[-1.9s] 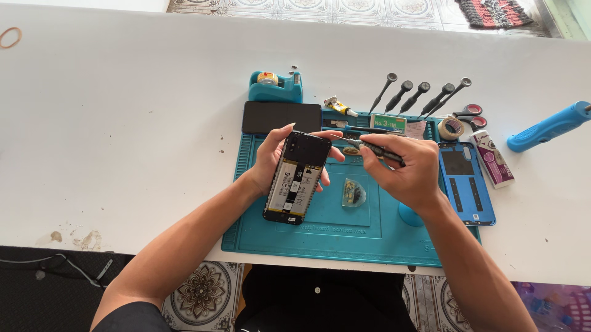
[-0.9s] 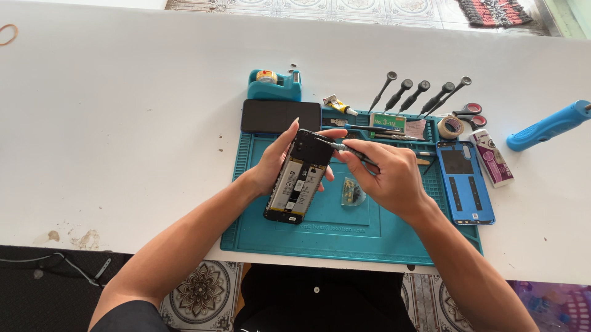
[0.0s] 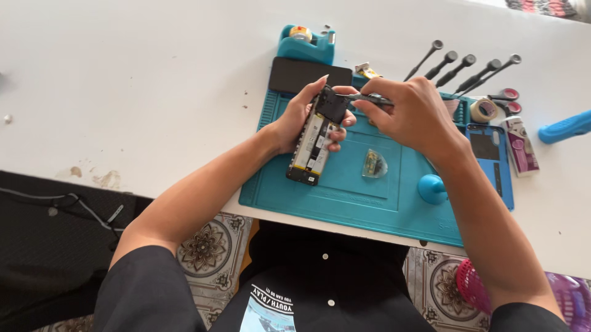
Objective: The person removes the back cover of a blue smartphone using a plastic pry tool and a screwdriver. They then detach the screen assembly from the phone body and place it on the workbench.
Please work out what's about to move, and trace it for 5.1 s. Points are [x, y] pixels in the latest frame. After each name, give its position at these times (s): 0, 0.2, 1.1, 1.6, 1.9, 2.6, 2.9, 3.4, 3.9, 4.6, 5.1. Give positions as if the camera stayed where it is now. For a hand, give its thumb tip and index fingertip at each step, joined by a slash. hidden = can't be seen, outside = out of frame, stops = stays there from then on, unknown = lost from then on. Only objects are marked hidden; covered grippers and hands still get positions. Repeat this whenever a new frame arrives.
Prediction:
opened smartphone with exposed battery: [318, 136] [317, 137] [312, 147] [312, 148] [311, 146] [313, 146] [312, 147] [313, 146] [315, 151] stops
precision screwdriver with gray and black handle: [369, 100] [367, 99] [378, 115] [377, 113] [374, 111] [377, 110] [377, 110] [376, 111] [377, 116] stops
left hand: [323, 77]/[359, 93] [325, 77]/[360, 92] [322, 87]/[354, 109] [325, 89]/[352, 110] [321, 87]/[351, 108] [324, 88]/[354, 108] [325, 89]/[355, 110] [324, 89]/[353, 109] [329, 92]/[358, 118] [326, 93]/[353, 115] [329, 93]/[356, 119]
right hand: [359, 106]/[364, 99] [361, 107]/[361, 96] [365, 123]/[381, 89] [368, 107]/[369, 115] [362, 119]/[366, 105] [365, 113]/[368, 109] [367, 110]/[370, 108] [366, 112]/[369, 110] [365, 111]/[375, 117] [362, 114]/[372, 121] [358, 128]/[380, 102]

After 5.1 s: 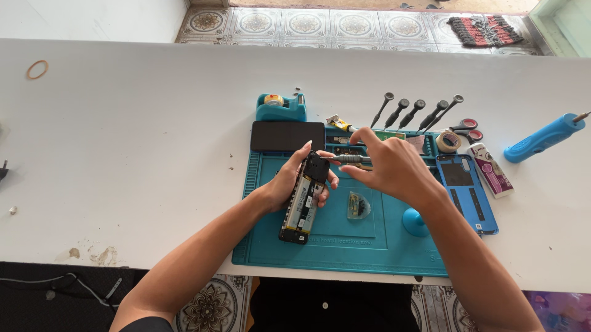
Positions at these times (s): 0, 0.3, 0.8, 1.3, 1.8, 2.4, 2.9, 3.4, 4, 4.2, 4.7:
precision screwdriver with gray and black handle: [356, 160] [357, 159] [358, 159] [361, 158] [366, 169] [365, 169] [352, 155] [345, 159] stops
left hand: [308, 143]/[338, 162] [308, 143]/[337, 162] [306, 144]/[335, 158] [307, 140]/[336, 158] [306, 143]/[324, 150] [306, 145]/[322, 149] [306, 144]/[332, 155] stops
right hand: [339, 171]/[355, 145] [341, 170]/[354, 136] [345, 174]/[350, 141] [357, 167]/[359, 157] [354, 177]/[361, 171] [353, 175]/[365, 172] [344, 163]/[350, 154] [336, 167]/[343, 158] stops

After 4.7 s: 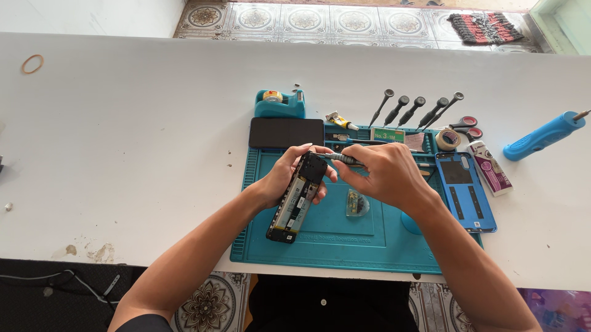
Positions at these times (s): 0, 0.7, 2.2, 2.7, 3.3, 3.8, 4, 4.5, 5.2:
precision screwdriver with gray and black handle: [347, 159] [350, 159] [344, 160] [353, 158] [338, 158] [350, 156] [351, 156] [351, 157] [369, 158]
left hand: [307, 144]/[335, 154] [310, 148]/[331, 157] [307, 147]/[326, 157] [311, 147]/[317, 170] [305, 144]/[312, 166] [308, 144]/[318, 168] [308, 144]/[318, 168] [306, 145]/[317, 167] [302, 145]/[322, 156]
right hand: [337, 167]/[345, 157] [336, 162]/[342, 160] [337, 165]/[329, 156] [337, 156]/[338, 160] [337, 166]/[323, 165] [335, 171]/[340, 125] [336, 171]/[346, 124] [336, 163]/[342, 129] [356, 165]/[364, 160]

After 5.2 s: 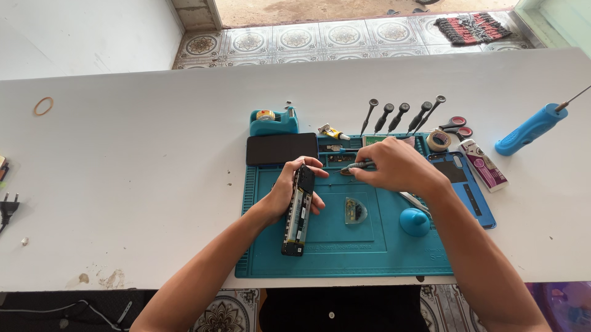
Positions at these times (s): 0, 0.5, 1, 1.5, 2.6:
right hand: [354, 173]/[361, 167] [347, 180]/[356, 174] [351, 176]/[359, 171] [345, 167]/[373, 183] [355, 158]/[375, 170]

